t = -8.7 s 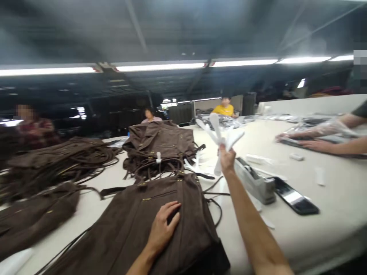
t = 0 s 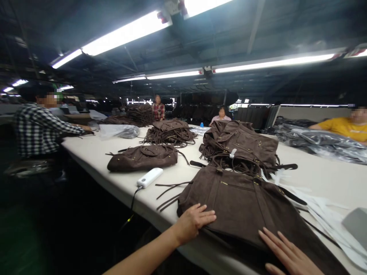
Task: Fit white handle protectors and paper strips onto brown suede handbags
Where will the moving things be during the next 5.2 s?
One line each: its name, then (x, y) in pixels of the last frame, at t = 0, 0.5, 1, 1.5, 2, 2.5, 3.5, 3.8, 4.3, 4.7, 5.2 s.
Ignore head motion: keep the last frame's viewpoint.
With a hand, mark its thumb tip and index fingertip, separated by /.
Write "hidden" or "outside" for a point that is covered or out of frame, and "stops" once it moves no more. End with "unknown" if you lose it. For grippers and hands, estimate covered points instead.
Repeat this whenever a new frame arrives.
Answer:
brown suede handbag: (247, 214) (241, 210) (242, 202) (240, 198) (234, 198) stops
left hand: (197, 228)/(216, 217) (198, 227)/(216, 213) (194, 200)/(192, 189) (191, 189)/(194, 193) (182, 197)/(180, 206) (188, 197)/(183, 201) (184, 204)/(187, 190) (196, 200)/(203, 189) (200, 199)/(196, 187) (197, 199)/(194, 186) (191, 188)/(187, 186)
right hand: (267, 259)/(257, 231) (206, 186)/(202, 177) (204, 188)/(201, 178) (205, 192)/(194, 180) (198, 196)/(193, 187) (199, 196)/(194, 189) (196, 200)/(192, 190) (197, 200)/(192, 191) (197, 203)/(192, 190) (202, 195)/(202, 185) (203, 193)/(203, 185)

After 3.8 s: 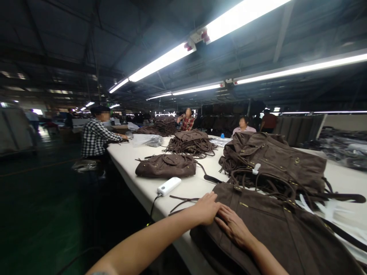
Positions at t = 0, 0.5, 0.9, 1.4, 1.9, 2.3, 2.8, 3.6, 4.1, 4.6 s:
brown suede handbag: (264, 229) (265, 227) (265, 228) (265, 230) (265, 230) (265, 230) (264, 230) (250, 229) (255, 234) (256, 236)
left hand: (215, 219)/(223, 207) (219, 219)/(215, 204) (216, 219)/(213, 202) (210, 204)/(205, 202) (207, 200)/(206, 203) (201, 211)/(207, 203) (207, 212)/(218, 209) (212, 217)/(218, 214) (217, 220)/(227, 219) (220, 214)/(218, 203)
right hand: (215, 219)/(210, 208) (216, 223)/(211, 207) (222, 214)/(222, 203) (223, 213)/(223, 203) (223, 213)/(222, 205) (224, 213)/(223, 205) (224, 213)/(222, 205) (261, 238)/(262, 225) outside/(330, 272) outside

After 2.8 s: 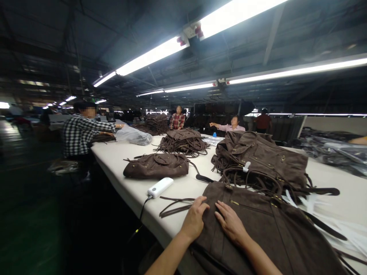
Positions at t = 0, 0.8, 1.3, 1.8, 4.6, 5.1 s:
brown suede handbag: (255, 227) (242, 227) (246, 232) (248, 233) (258, 235) (262, 239)
left hand: (200, 213)/(211, 209) (204, 217)/(211, 214) (210, 220)/(220, 218) (213, 213)/(211, 202) (202, 217)/(209, 213) (202, 216)/(210, 215)
right hand: (216, 213)/(215, 204) (252, 235)/(253, 222) outside/(315, 263) outside unknown

